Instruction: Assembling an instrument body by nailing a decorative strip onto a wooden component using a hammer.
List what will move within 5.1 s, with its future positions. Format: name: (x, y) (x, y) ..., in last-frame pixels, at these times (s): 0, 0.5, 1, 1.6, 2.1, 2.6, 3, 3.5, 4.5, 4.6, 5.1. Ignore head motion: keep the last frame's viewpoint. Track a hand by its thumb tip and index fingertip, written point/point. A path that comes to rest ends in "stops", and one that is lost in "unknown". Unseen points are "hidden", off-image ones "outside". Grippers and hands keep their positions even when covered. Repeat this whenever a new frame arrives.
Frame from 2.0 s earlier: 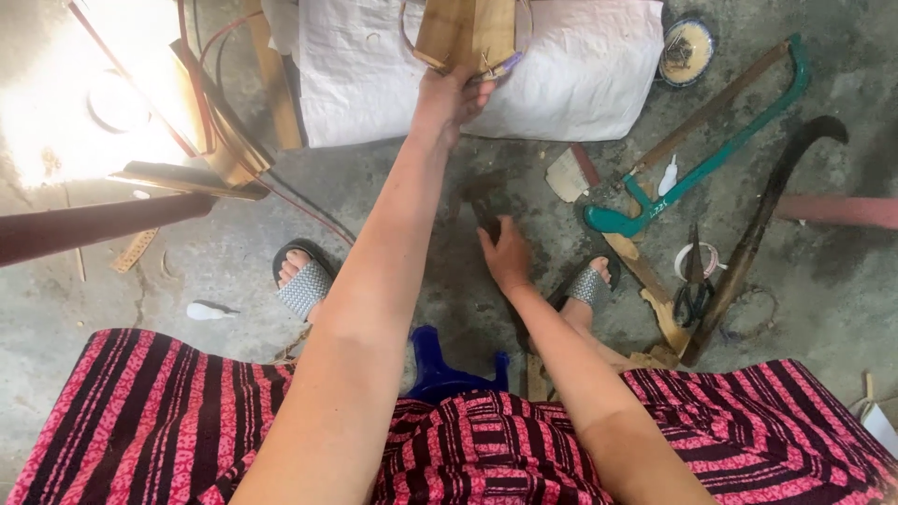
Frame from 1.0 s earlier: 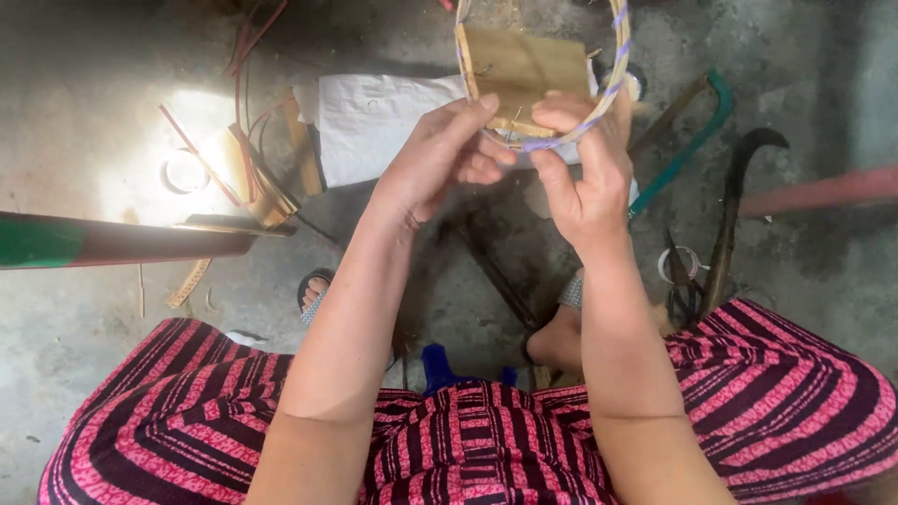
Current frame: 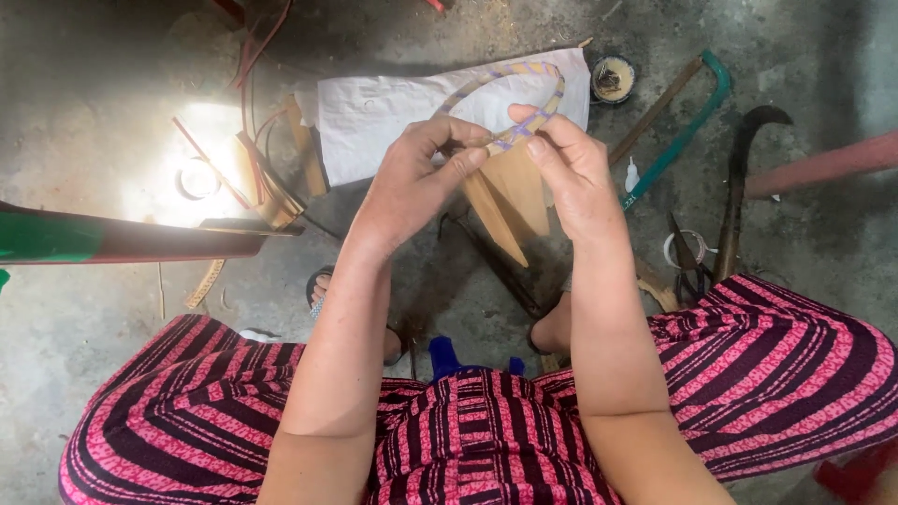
wooden slat assembly with purple-striped hoop: (511, 161) (514, 135) (516, 124) (496, 132) (493, 121) (463, 103) (474, 113) (471, 120) (429, 105) (426, 104) (444, 94)
claw hammer: (487, 255) (487, 255) (487, 255) (487, 255) (487, 255) (487, 255) (487, 255) (487, 255) (487, 255) (487, 255) (484, 230)
left hand: (487, 145)/(488, 138) (497, 171)/(499, 149) (504, 164)/(498, 130) (474, 180)/(478, 146) (474, 171)/(488, 168) (463, 146)/(456, 133) (475, 160)/(482, 154) (475, 163)/(478, 157) (442, 136)/(436, 133) (438, 137)/(431, 136) (443, 123)/(443, 129)
right hand: (531, 138)/(516, 118) (548, 136)/(532, 121) (558, 144)/(538, 132) (519, 160)/(498, 157) (500, 177)/(483, 182) (546, 130)/(533, 105) (524, 135)/(514, 134) (513, 146)/(508, 140) (491, 161)/(499, 159) (476, 214)/(490, 209) (487, 241)/(495, 229)

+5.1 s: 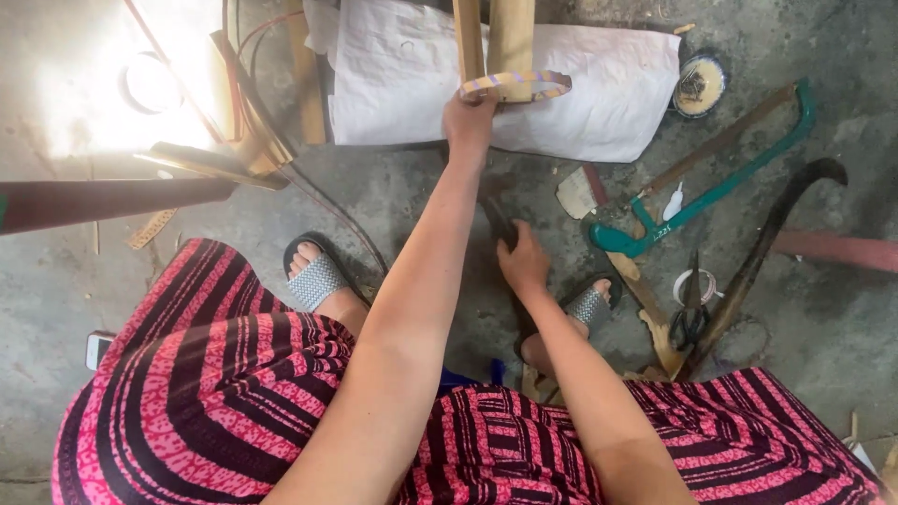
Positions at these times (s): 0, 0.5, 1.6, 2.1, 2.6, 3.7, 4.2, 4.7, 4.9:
wooden slat assembly with purple-striped hoop: (501, 53) (513, 53) (506, 61) (513, 64) (510, 59) (520, 55) (517, 64) (526, 58) (519, 57)
claw hammer: (502, 227) (542, 151) (547, 158) (538, 155) (533, 191) (593, 96) (590, 103) (577, 120) (587, 107)
left hand: (491, 92)/(487, 96) (496, 93)/(501, 99) (495, 90)/(495, 95) (500, 92)/(499, 93) (499, 84)/(500, 95) (497, 84)/(488, 74) (501, 79)/(498, 76) (501, 88)/(495, 76) (499, 84)/(493, 82)
right hand: (502, 240)/(512, 226) (526, 163)/(532, 168) (528, 169)/(538, 165) (521, 165)/(530, 164) (520, 202)/(527, 197) (582, 100)/(584, 120) (580, 108)/(579, 119) (573, 125)/(571, 107) (581, 118)/(575, 105)

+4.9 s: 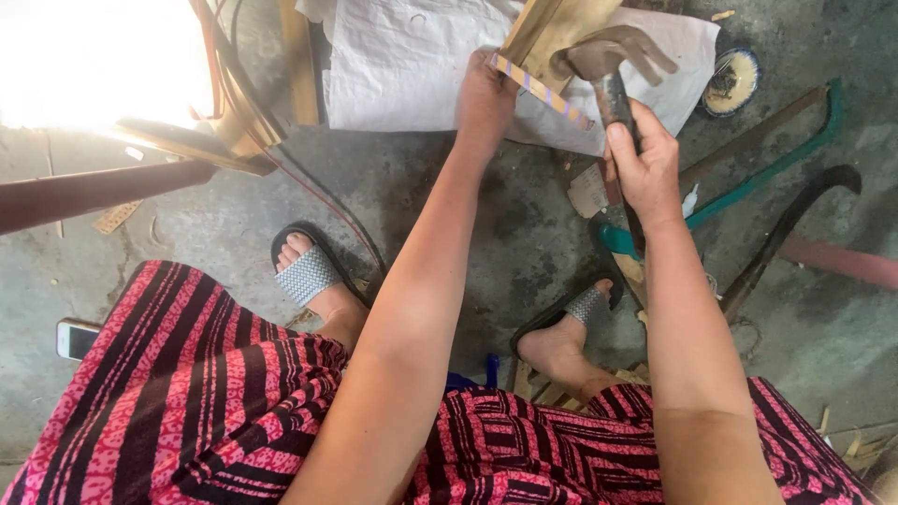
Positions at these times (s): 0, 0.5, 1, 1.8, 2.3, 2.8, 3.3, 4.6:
wooden slat assembly with purple-striped hoop: (544, 42) (551, 42) (541, 38) (553, 33) (559, 37) (548, 31) (557, 34) (685, 69)
claw hammer: (615, 105) (606, 113) (606, 103) (611, 102) (605, 99) (557, 199) (506, 224) (588, 339)
left hand: (519, 71)/(513, 68) (519, 72)/(515, 67) (517, 74)/(514, 71) (520, 70)/(519, 69) (519, 70)/(518, 67) (522, 63)/(522, 69) (529, 66)/(515, 77) (554, 102)/(589, 85)
right hand: (613, 125)/(605, 106) (606, 125)/(599, 100) (609, 124)/(604, 94) (602, 122)/(596, 98) (605, 117)/(599, 93) (551, 211)/(568, 193) (500, 230)/(511, 216) (720, 179)/(768, 127)

